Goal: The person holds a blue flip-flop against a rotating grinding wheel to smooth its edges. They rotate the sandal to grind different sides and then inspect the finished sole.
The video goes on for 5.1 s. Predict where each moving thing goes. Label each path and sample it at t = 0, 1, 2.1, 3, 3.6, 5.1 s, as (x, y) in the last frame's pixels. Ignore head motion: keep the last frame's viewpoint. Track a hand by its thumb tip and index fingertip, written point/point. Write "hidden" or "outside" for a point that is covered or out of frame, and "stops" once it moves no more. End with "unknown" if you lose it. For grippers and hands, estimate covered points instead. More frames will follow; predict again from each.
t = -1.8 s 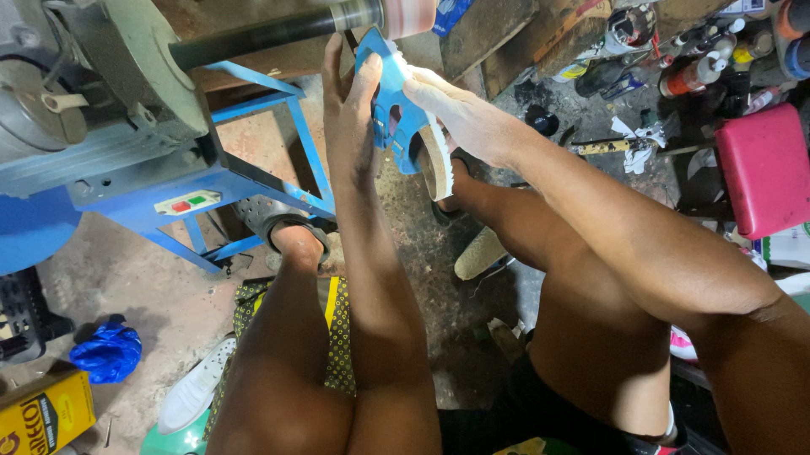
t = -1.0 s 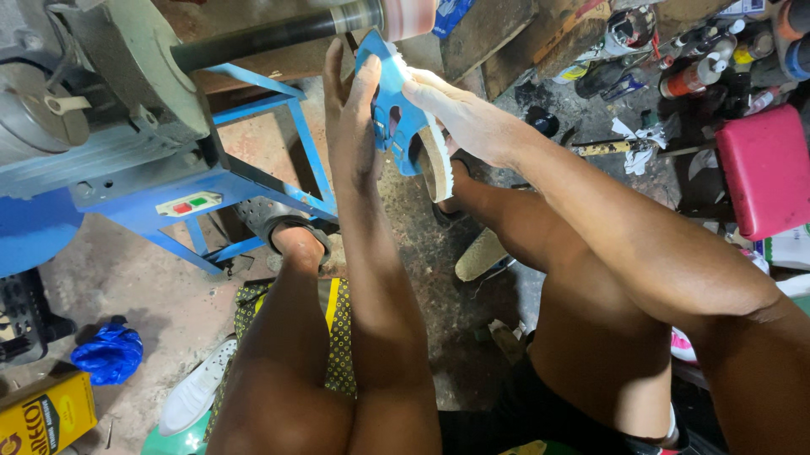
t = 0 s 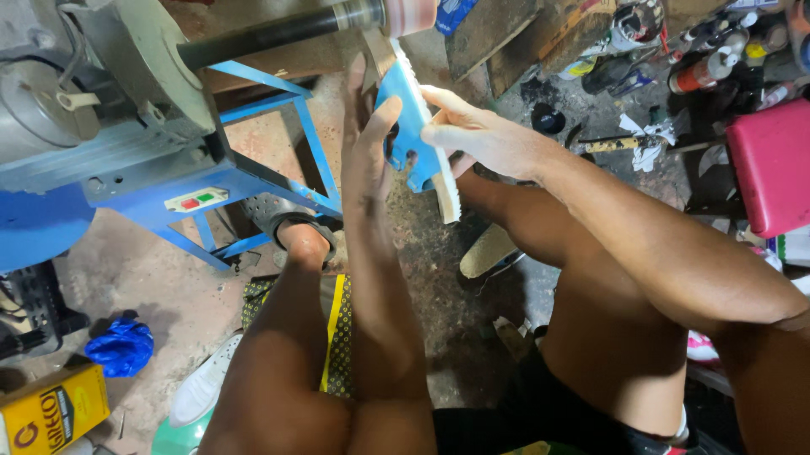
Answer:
blue sandal with white textured sole: (411, 124) (500, 161) (451, 148) (357, 114) (368, 104) (378, 86)
left hand: (390, 104)/(363, 58) (401, 197)/(403, 160) (336, 191)/(321, 165) (294, 157)/(299, 131) (308, 149)/(311, 131) (301, 123)/(283, 109)
right hand: (426, 133)/(411, 92) (532, 154)/(531, 137) (566, 110)/(540, 113) (397, 63)/(399, 68) (412, 47)/(410, 50) (462, 41)/(452, 45)

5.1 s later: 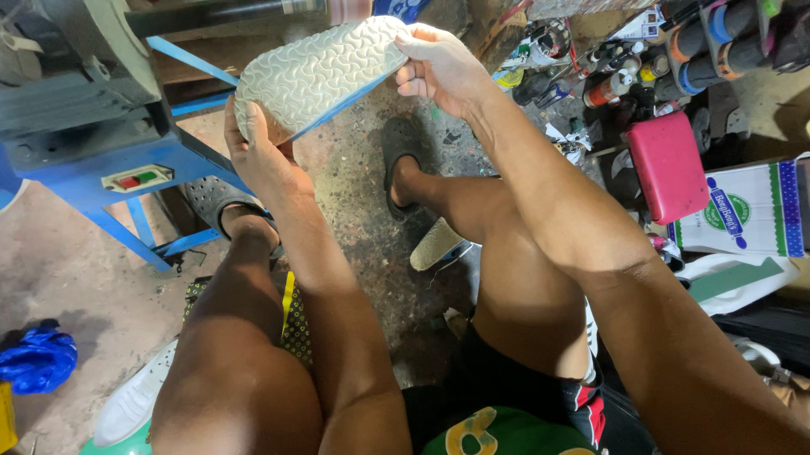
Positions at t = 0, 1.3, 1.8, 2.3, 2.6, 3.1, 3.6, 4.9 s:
blue sandal with white textured sole: (324, 76) (326, 75) (336, 71) (344, 70) (345, 66) (358, 64) (362, 62) (390, 61)
left hand: (249, 106)/(230, 95) (245, 105)/(231, 92) (258, 100)/(242, 87) (267, 94)/(252, 80) (267, 90)/(251, 76) (279, 86)/(263, 68) (285, 85)/(267, 69) (316, 80)/(301, 58)
right hand: (399, 38)/(391, 43) (400, 40)/(387, 36) (412, 37)/(399, 32) (420, 32)/(412, 39) (423, 30)/(413, 37) (440, 28)/(429, 34) (443, 26)/(432, 30) (473, 32)/(465, 36)

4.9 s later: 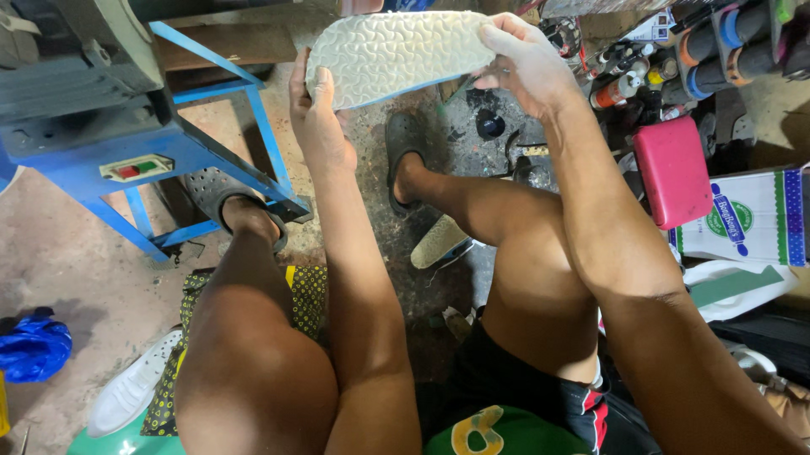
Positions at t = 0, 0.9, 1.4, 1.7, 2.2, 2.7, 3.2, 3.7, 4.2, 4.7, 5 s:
blue sandal with white textured sole: (399, 56) (391, 55) (407, 57) (415, 75) (396, 76) (398, 77) (398, 93) (384, 90) (389, 87) (393, 90) (395, 98)
left hand: (323, 72)/(308, 49) (335, 69)/(312, 71) (350, 70)/(325, 65) (360, 76)/(334, 60) (351, 70)/(319, 65) (354, 64)/(318, 56) (353, 72)/(319, 55) (345, 73)/(305, 49) (349, 72)/(310, 46) (361, 75)/(318, 42) (363, 77)/(320, 44)
right hand: (485, 28)/(476, 32) (456, 50)/(457, 37) (472, 61)/(472, 42) (474, 49)/(470, 30) (399, 62)/(394, 45) (400, 64)/(397, 34) (417, 96)/(419, 63) (387, 62)/(400, 58) (393, 61)/(407, 55) (406, 74)/(413, 68) (395, 61)/(391, 47)

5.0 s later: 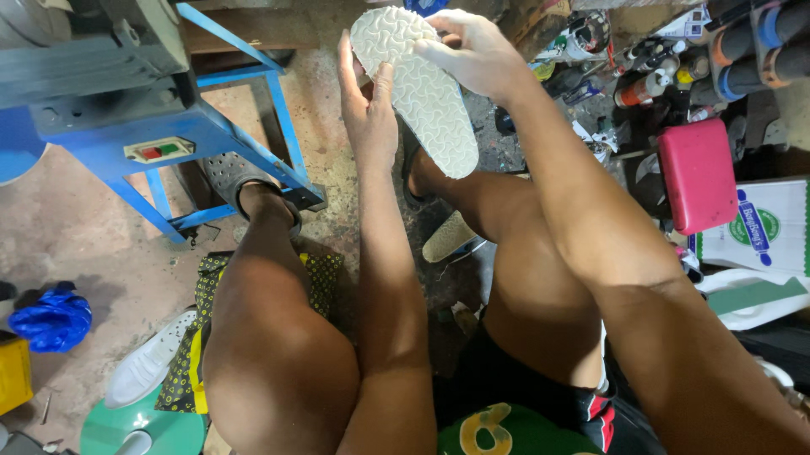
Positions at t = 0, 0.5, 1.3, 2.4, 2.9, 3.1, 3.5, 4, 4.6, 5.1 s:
blue sandal with white textured sole: (416, 88) (416, 81) (422, 90) (406, 81) (413, 88) (405, 89) (388, 79) (361, 72) (354, 75) (366, 74)
left hand: (385, 66)/(343, 31) (365, 54)/(342, 30) (379, 59)/(353, 27) (387, 79)/(362, 59) (396, 82)/(371, 54) (383, 85)/(361, 63) (329, 108)/(340, 118) (287, 100)/(291, 102) (280, 104)/(294, 111) (290, 96)/(305, 101)
right hand: (418, 51)/(415, 36) (398, 38)/(390, 22) (420, 62)/(410, 21) (413, 37)/(404, 31) (420, 37)/(410, 36) (414, 39)/(410, 45) (416, 33)/(413, 30) (402, 39)/(387, 15) (392, 44)/(378, 21) (405, 41)/(395, 25)

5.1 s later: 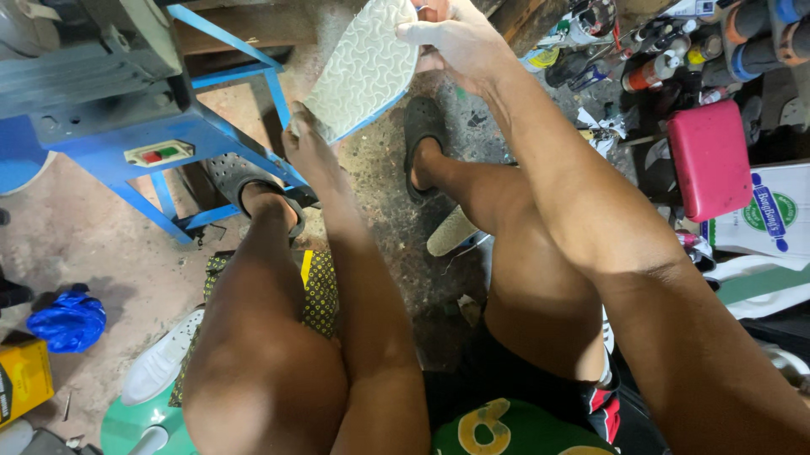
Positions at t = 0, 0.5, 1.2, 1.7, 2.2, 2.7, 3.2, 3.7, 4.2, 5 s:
blue sandal with white textured sole: (362, 68) (354, 64) (339, 67) (348, 66) (355, 63) (345, 69) (352, 77) (356, 78) (343, 50) (333, 51)
left hand: (287, 94)/(303, 98) (264, 93)/(267, 90) (249, 105)/(252, 101) (259, 96)/(256, 92) (264, 89)/(264, 77) (248, 106)/(255, 94) (251, 110)/(259, 95) (254, 104)/(261, 91) (290, 87)/(259, 79) (294, 87)/(253, 80)
right hand: (400, 33)/(390, 18) (404, 26)/(395, 19) (390, 31)/(382, 21) (405, 28)/(397, 20) (419, 20)/(408, 16) (403, 16)/(401, 27) outside outside/(414, 11) (401, 21)/(394, 19) (393, 9)/(392, 12)

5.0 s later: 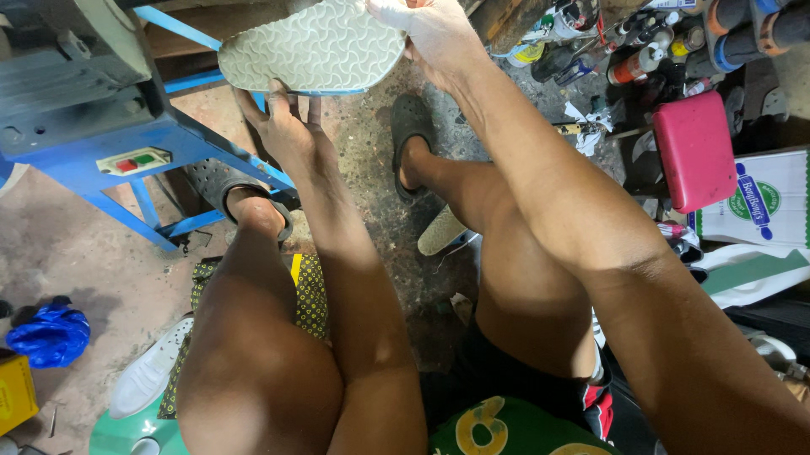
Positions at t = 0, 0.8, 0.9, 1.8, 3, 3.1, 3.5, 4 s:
blue sandal with white textured sole: (314, 51) (325, 47) (326, 46) (321, 51) (341, 39) (343, 40) (353, 35) (345, 41)
left hand: (275, 89)/(232, 82) (285, 78)/(238, 80) (286, 76)/(238, 80) (281, 86)/(238, 86) (298, 69)/(247, 61) (300, 66)/(249, 58) (309, 63)/(256, 55) (302, 67)/(252, 59)
right hand: (373, 7)/(372, 10) (395, 4)/outside (398, 5)/outside (384, 5)/(389, 2) (418, 3)/outside (424, 3)/outside outside (425, 8)/outside

